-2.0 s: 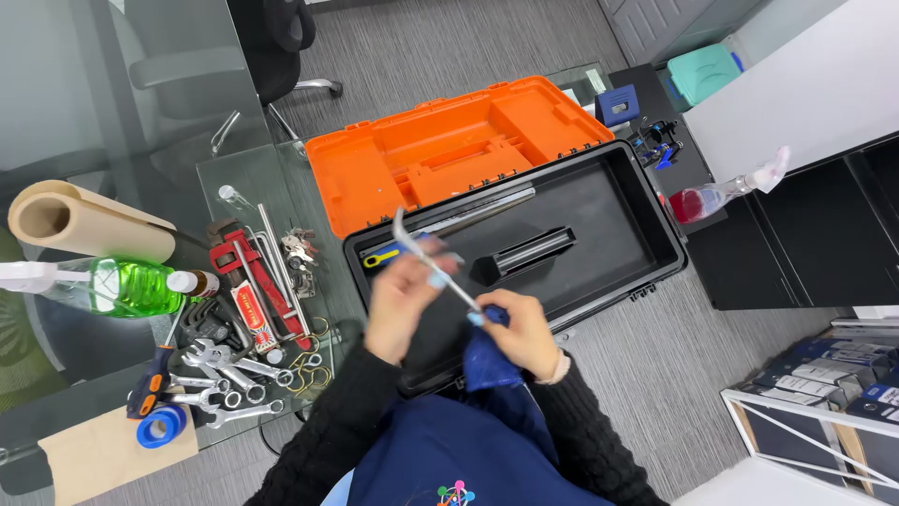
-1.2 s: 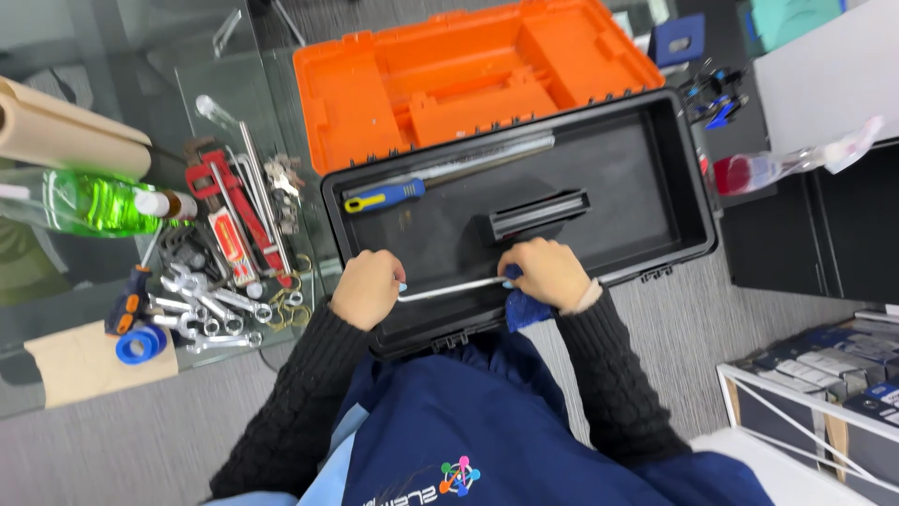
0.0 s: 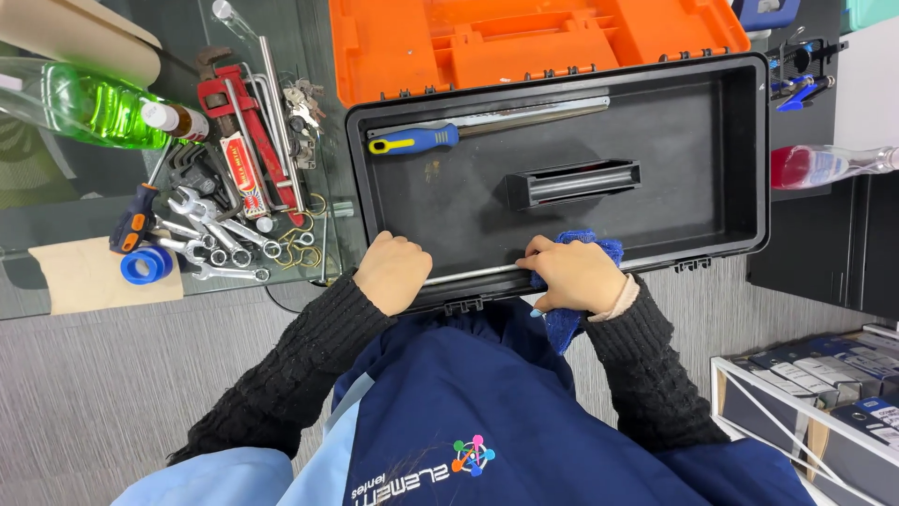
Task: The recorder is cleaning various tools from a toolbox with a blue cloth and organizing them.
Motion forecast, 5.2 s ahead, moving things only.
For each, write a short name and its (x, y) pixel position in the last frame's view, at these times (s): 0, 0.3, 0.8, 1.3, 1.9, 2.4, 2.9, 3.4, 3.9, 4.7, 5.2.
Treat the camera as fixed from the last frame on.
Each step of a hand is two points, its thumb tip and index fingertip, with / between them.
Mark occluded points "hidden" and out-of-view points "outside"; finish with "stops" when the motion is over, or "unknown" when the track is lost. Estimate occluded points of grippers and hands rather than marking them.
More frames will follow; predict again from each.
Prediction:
blue cleaning cloth: (567, 298) (548, 305) (349, 316) (277, 291) (265, 265) (256, 263) (254, 257) (249, 258) (256, 245) (399, 315) (433, 337)
long silver hex key: (471, 274) (449, 281) (435, 302) (418, 326) stops
long silver hex key: (267, 124) (267, 124) (267, 124) (267, 124) (267, 124) (267, 124) (265, 133) (232, 153) (299, 193) (404, 267) (388, 283)
left hand: (407, 277)/(405, 283) (374, 272)/(379, 269) (264, 274)/(263, 259) (227, 259)/(209, 237) (222, 232)/(214, 225) (275, 175)/(271, 172) (277, 173)/(268, 174) (237, 182)/(250, 194) (295, 263)/(295, 266) (381, 288)/(382, 274) (342, 246)/(350, 248)
right hand: (545, 309)/(522, 267) (532, 304)/(499, 247) (328, 296)/(303, 250) (289, 312)/(238, 253) (271, 282)/(236, 233) (265, 277)/(236, 226) (270, 274)/(241, 219) (257, 267)/(247, 205) (264, 227)/(280, 177) (388, 300)/(423, 214) (425, 316)/(434, 255)

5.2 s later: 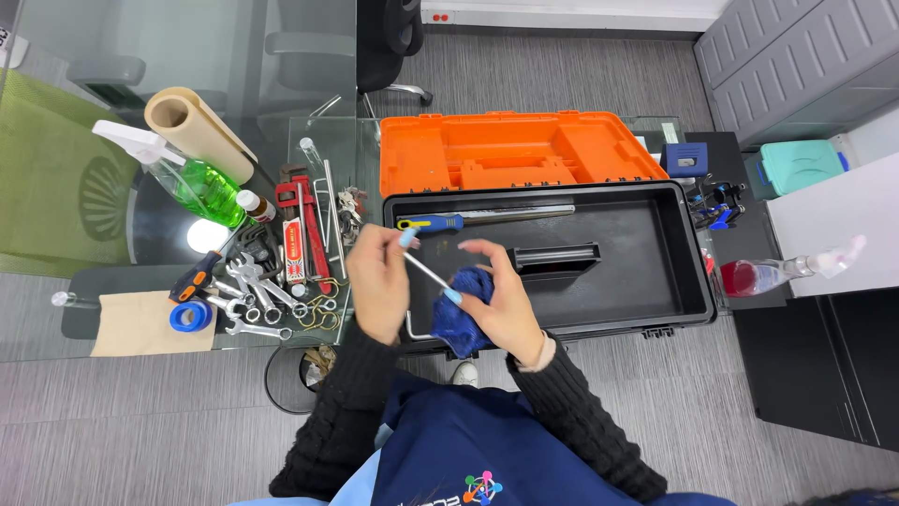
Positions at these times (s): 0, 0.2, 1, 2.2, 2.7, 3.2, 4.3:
blue cleaning cloth: (462, 312) (471, 319) (412, 276) (467, 241) (483, 293) (504, 310) (584, 295)
long silver hex key: (428, 271) (416, 269) (412, 243) (444, 267) (430, 282) (506, 256) (475, 309)
left hand: (399, 238)/(404, 241) (376, 228)/(382, 233) (373, 230)/(384, 231) (417, 293)/(418, 286) (371, 286)/(381, 280) (465, 294)/(474, 290) (438, 301)/(438, 305)
right hand: (456, 297)/(466, 244) (465, 304)/(470, 258) (416, 271)/(418, 213) (470, 228)/(500, 188) (488, 279)/(478, 263) (493, 285)/(492, 262) (523, 298)/(515, 294)

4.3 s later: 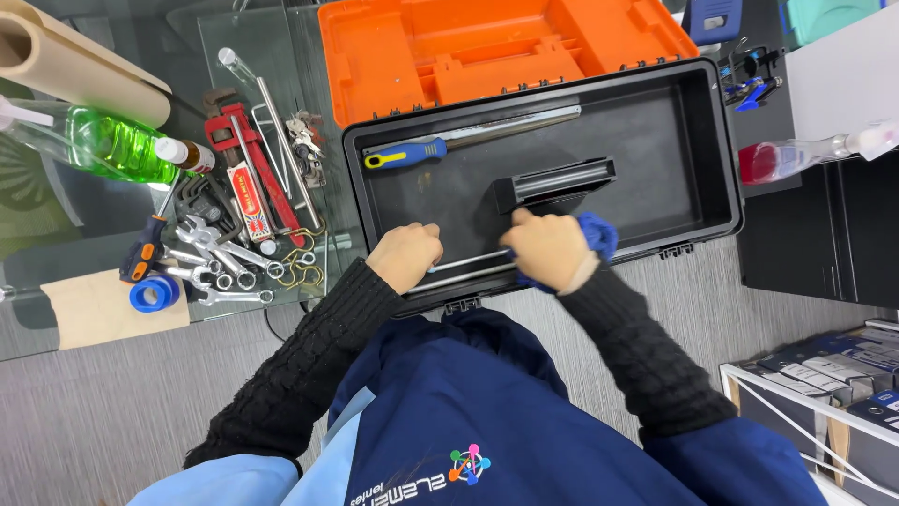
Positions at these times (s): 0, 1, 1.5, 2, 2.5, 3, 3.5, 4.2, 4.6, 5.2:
blue cleaning cloth: (590, 242) (583, 225) (539, 264) (556, 270) (465, 280) (319, 293) (318, 287) (323, 290) (320, 253) (369, 197)
long silver hex key: (468, 261) (457, 269) (473, 266) (459, 263) (447, 286) stops
long silver hex key: (250, 171) (250, 171) (250, 171) (250, 171) (250, 171) (250, 171) (250, 171) (250, 174) (215, 162) (420, 119)
left hand: (425, 260)/(426, 263) (403, 268)/(403, 276) (428, 295)/(429, 272) (425, 313)/(392, 285) (369, 287)/(359, 257) (275, 266)/(275, 245) (275, 245)/(275, 234) (269, 235)/(275, 226) (220, 232)/(218, 216) (354, 235)/(356, 216)
right hand: (521, 249)/(512, 245) (533, 261)/(503, 255) (516, 258)/(491, 241) (526, 268)/(508, 251) (439, 270)/(410, 242) (294, 259)/(272, 238) (298, 261)/(279, 241) (301, 267)/(287, 248) (318, 253)/(314, 206) (356, 203)/(417, 115)

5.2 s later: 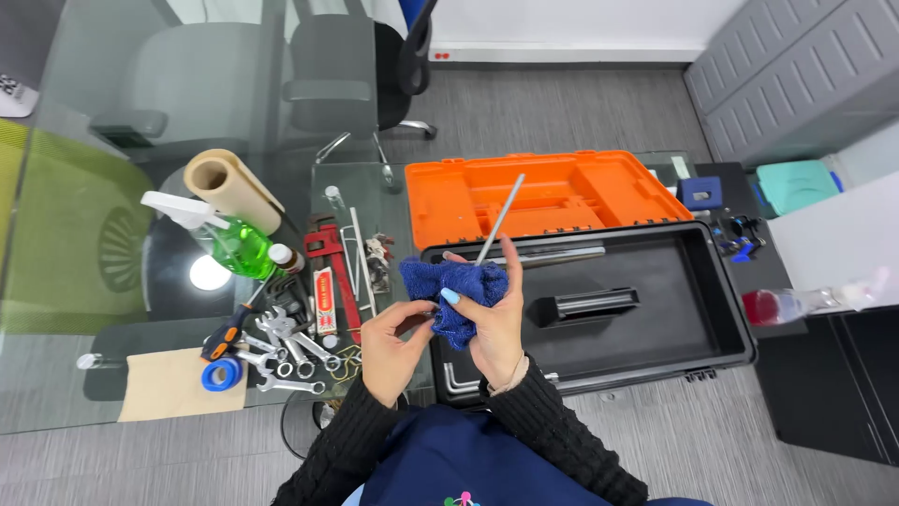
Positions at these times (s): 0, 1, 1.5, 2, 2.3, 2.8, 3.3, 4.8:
blue cleaning cloth: (455, 292) (489, 289) (523, 285) (470, 331) (482, 332) (523, 319) (582, 287) (647, 324)
long silver hex key: (492, 236) (506, 261) (506, 312) (498, 249) (441, 274) (475, 304) (408, 253) (516, 351)
left hand: (429, 323)/(434, 307) (462, 342)/(458, 340) (449, 357)/(447, 352) (446, 337)/(438, 309) (413, 305)/(434, 268) (437, 319)/(440, 308) (401, 295)/(409, 282) (469, 344)/(474, 353)
right hand: (447, 296)/(494, 234) (505, 282)/(511, 225) (530, 280)/(572, 207) (471, 333)/(503, 256) (478, 337)/(491, 245) (520, 325)/(540, 237) (581, 280)/(604, 251) (571, 342)/(569, 337)

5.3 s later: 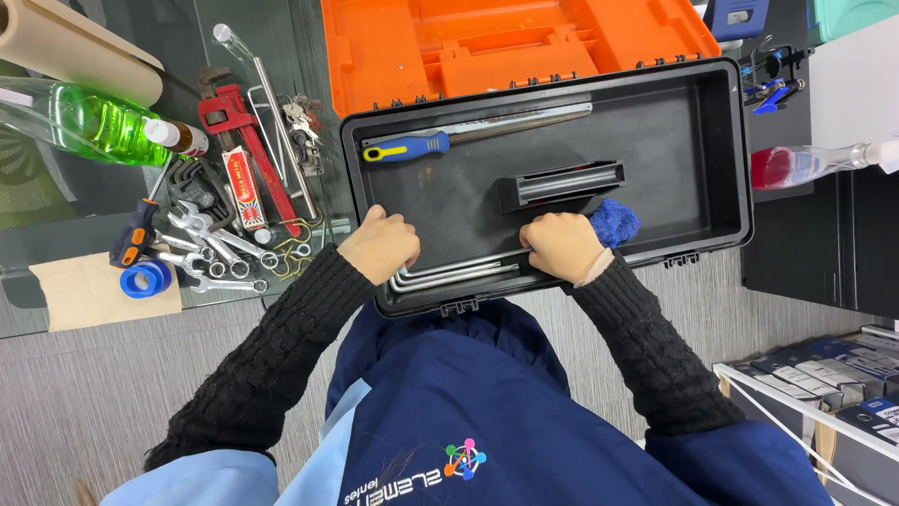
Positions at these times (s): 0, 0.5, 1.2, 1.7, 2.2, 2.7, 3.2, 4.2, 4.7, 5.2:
blue cleaning cloth: (611, 225) (610, 217) (585, 213) (591, 213) (599, 214) (602, 210) (609, 213) (609, 212) (605, 223) (386, 277)
long silver hex key: (454, 280) (459, 278) (460, 273) (459, 265) (455, 274) (453, 272) (452, 274) (469, 270) (448, 295) (448, 295)
long silver hex key: (449, 274) (449, 274) (458, 269) (460, 261) (455, 264) (453, 265) (451, 267) (468, 264) (446, 289) (446, 289)
long silver hex key: (461, 263) (451, 267) (455, 263) (458, 255) (455, 257) (450, 258) (453, 260) (466, 260) (439, 283) (439, 283)
left hand: (404, 258)/(401, 266) (399, 274)/(402, 272) (397, 276)/(400, 279) (395, 258)/(402, 261) (397, 264)/(400, 262) (400, 249)/(406, 248) (389, 264)/(397, 249) (431, 259)/(443, 261) (355, 228)/(359, 215) (308, 267)/(308, 260)
right hand: (536, 252)/(531, 245) (540, 257)/(533, 256) (500, 270)/(515, 252) (508, 259)/(518, 249) (517, 259)/(523, 244) (522, 253)/(528, 247) (515, 260)/(534, 240) (527, 256)/(530, 249) (545, 247)/(532, 237) (371, 235)/(365, 236)

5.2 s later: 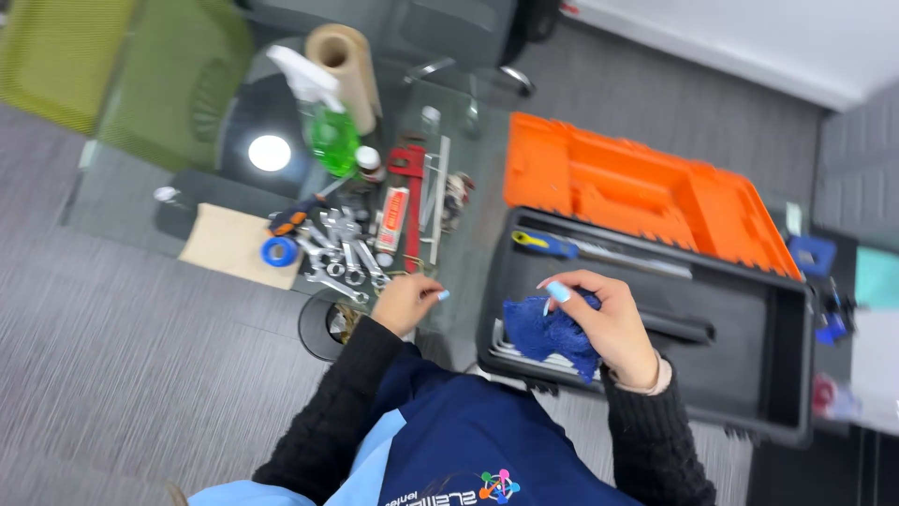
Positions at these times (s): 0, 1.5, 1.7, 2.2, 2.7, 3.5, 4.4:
blue cleaning cloth: (551, 329) (451, 300) (448, 300) (454, 278) (457, 244) (434, 268) (439, 287)
medium silver hex key: (426, 188) (436, 184) (432, 176) (447, 193) (476, 214) (428, 236) (398, 210)
bunch of small keys: (457, 195) (471, 209) stops
left hand: (440, 295)/(440, 289) (427, 202)/(425, 207) (425, 193)/(421, 196) (437, 219)/(442, 220) (439, 263)/(440, 257) (429, 243)/(417, 243) (415, 230)/(428, 234)
right hand: (557, 292)/(544, 291) (457, 268)/(449, 263) (456, 268)/(448, 258) (463, 282)/(481, 236) (463, 249)/(505, 214) (426, 257)/(451, 206) (437, 275)/(456, 251)

